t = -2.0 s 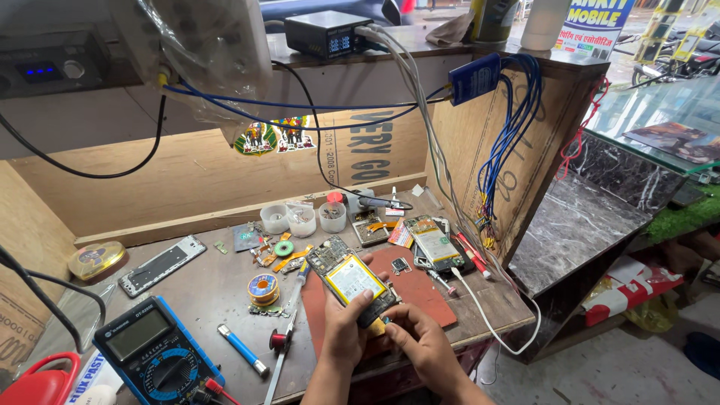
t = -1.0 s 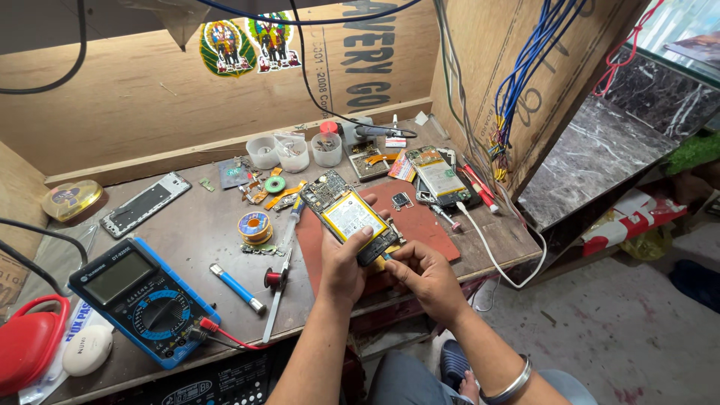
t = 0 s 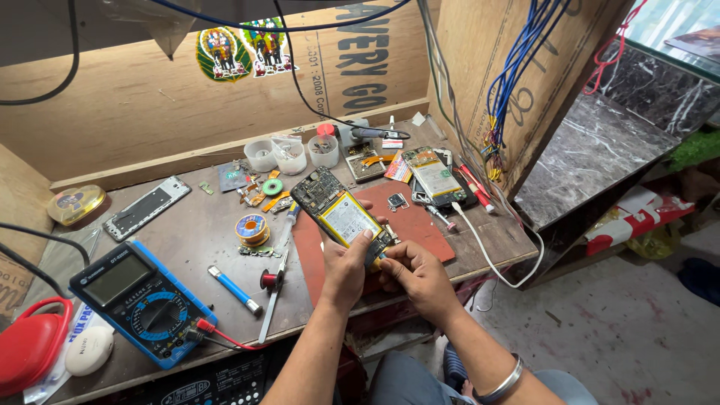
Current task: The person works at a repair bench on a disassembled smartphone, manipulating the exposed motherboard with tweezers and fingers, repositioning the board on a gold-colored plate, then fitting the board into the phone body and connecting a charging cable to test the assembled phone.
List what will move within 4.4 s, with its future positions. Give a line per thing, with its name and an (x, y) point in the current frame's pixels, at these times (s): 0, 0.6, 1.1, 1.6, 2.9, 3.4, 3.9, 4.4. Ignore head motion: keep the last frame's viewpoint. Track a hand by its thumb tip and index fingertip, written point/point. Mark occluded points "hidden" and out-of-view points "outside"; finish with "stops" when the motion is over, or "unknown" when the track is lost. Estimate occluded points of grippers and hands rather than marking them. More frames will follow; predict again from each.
black smartphone with open back: (342, 216) (346, 218) (357, 216) (382, 200) (397, 204) stops
charging cable with blue plug: (382, 258) (391, 259) (402, 268) hidden (411, 272) stops
left hand: (370, 231)/(354, 205) (334, 217)/(358, 197) (331, 227)/(379, 203) (385, 233)/(366, 187) (399, 238)/(399, 213) (398, 235)/(396, 208) stops
right hand: (387, 262)/(385, 260) (381, 268)/(393, 245) (379, 273)/(389, 245) (409, 254)/(412, 225) (444, 232)/(420, 217) (437, 234)/(416, 229) (436, 237)/(413, 231) (435, 235)/(426, 234)

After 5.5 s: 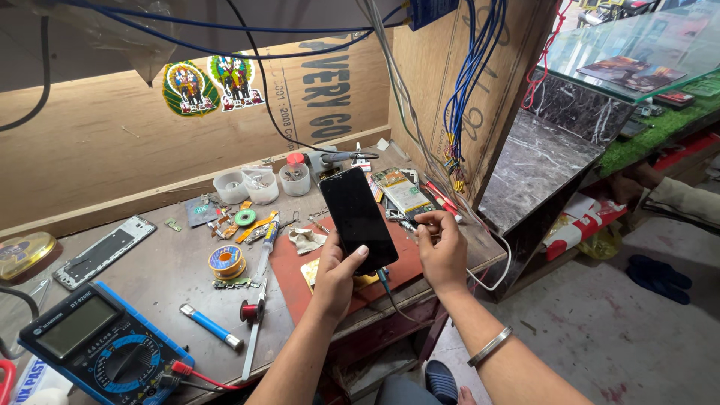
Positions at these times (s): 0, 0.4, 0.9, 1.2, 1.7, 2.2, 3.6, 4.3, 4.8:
right hand: (420, 226)/(422, 219) (407, 235)/(409, 227) (407, 234)/(410, 231) (408, 232)/(406, 228) (406, 235)/(412, 223) (408, 231)/(419, 224) (401, 237)/(408, 228) (401, 236)/(411, 230) (403, 238)/(410, 235)

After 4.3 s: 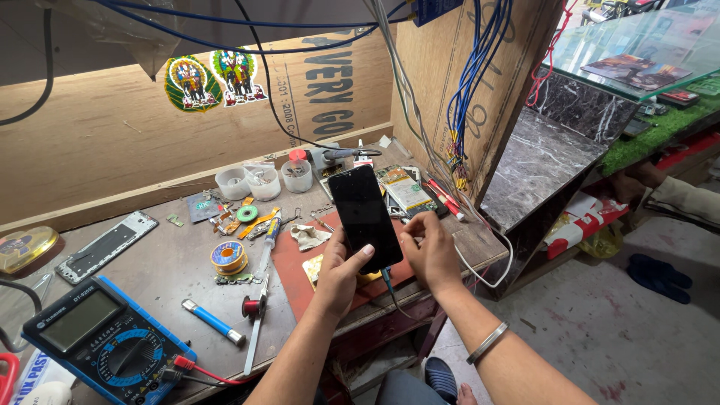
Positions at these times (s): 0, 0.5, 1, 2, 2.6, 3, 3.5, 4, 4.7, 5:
right hand: (403, 233)/(413, 227) (404, 235)/(411, 233) (398, 237)/(408, 231) (401, 235)/(416, 229) (402, 235)/(417, 231) (403, 236)/(416, 238) (404, 237)/(416, 242) (403, 234)/(417, 240) (415, 227)/(421, 234) (417, 227)/(422, 234)

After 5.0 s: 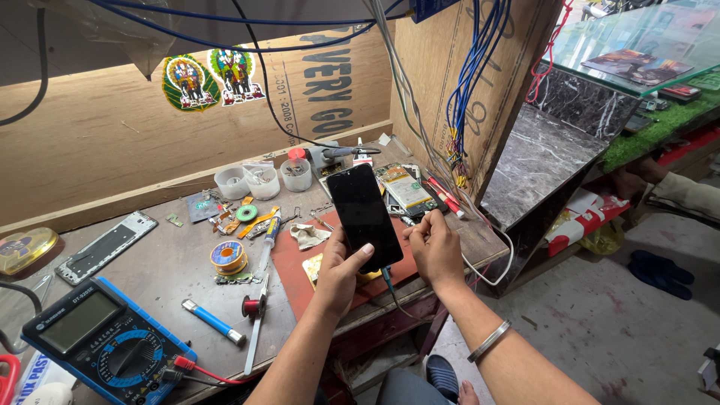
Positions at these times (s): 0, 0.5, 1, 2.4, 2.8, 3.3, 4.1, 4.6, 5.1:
left hand: (370, 247)/(366, 221) (366, 246)/(361, 218) (358, 244)/(352, 215) stops
right hand: (417, 225)/(423, 232) (409, 227)/(413, 227) (408, 230)/(411, 230) (409, 233)/(410, 233) (406, 234)/(409, 233) (405, 235)/(407, 234) (401, 238)/(404, 236) (409, 231)/(408, 230) (404, 233)/(407, 230)

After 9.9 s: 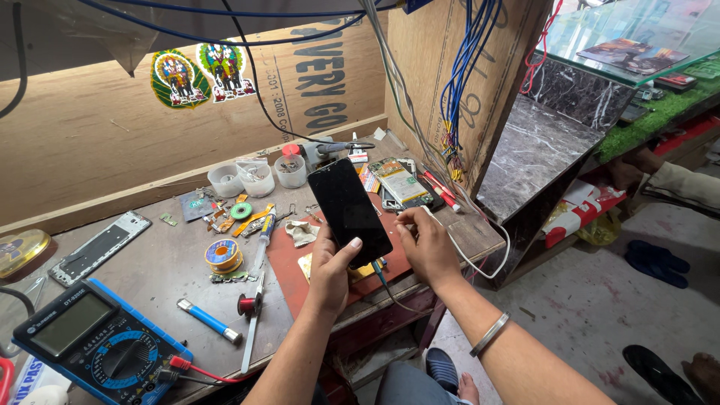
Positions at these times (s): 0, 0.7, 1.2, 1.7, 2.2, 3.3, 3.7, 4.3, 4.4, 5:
right hand: (398, 225)/(402, 220) (396, 224)/(407, 225) (396, 226)/(406, 223) (395, 225)/(406, 225) (396, 225)/(405, 225) (394, 227)/(404, 225) (393, 228)/(403, 228) (392, 230)/(400, 230) (392, 230)/(402, 229) (380, 220)/(380, 216)

